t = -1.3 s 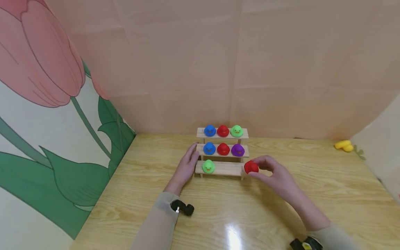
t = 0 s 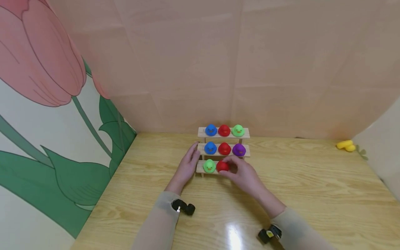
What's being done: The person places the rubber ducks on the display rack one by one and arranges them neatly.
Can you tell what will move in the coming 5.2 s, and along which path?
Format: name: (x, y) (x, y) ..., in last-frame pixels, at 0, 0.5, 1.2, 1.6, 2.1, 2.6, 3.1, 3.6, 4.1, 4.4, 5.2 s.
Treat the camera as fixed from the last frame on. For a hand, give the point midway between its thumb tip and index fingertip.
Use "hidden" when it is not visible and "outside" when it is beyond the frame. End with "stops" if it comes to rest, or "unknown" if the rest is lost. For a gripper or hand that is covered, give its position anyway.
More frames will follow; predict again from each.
yellow rubber duck: (346, 146) (346, 146) (346, 146) (346, 146) (346, 146) (346, 146) (347, 146) (347, 146) (346, 146) (345, 145) (338, 150)
right hand: (228, 168) (229, 168) (256, 164) (286, 155) (329, 146) (352, 141) (356, 143) (350, 143) (346, 146) (350, 143) (340, 149)

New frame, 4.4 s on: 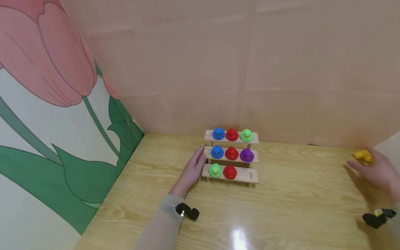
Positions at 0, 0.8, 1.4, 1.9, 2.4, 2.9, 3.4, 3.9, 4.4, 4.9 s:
yellow rubber duck: (363, 156) (355, 160) (339, 166) (324, 168) (324, 166) (322, 166) (316, 167) (315, 167) (307, 166) (281, 167)
right hand: (368, 152) (357, 158) (346, 164) (334, 166) (334, 160) (333, 162) (326, 167) (323, 166) (316, 166) (290, 169)

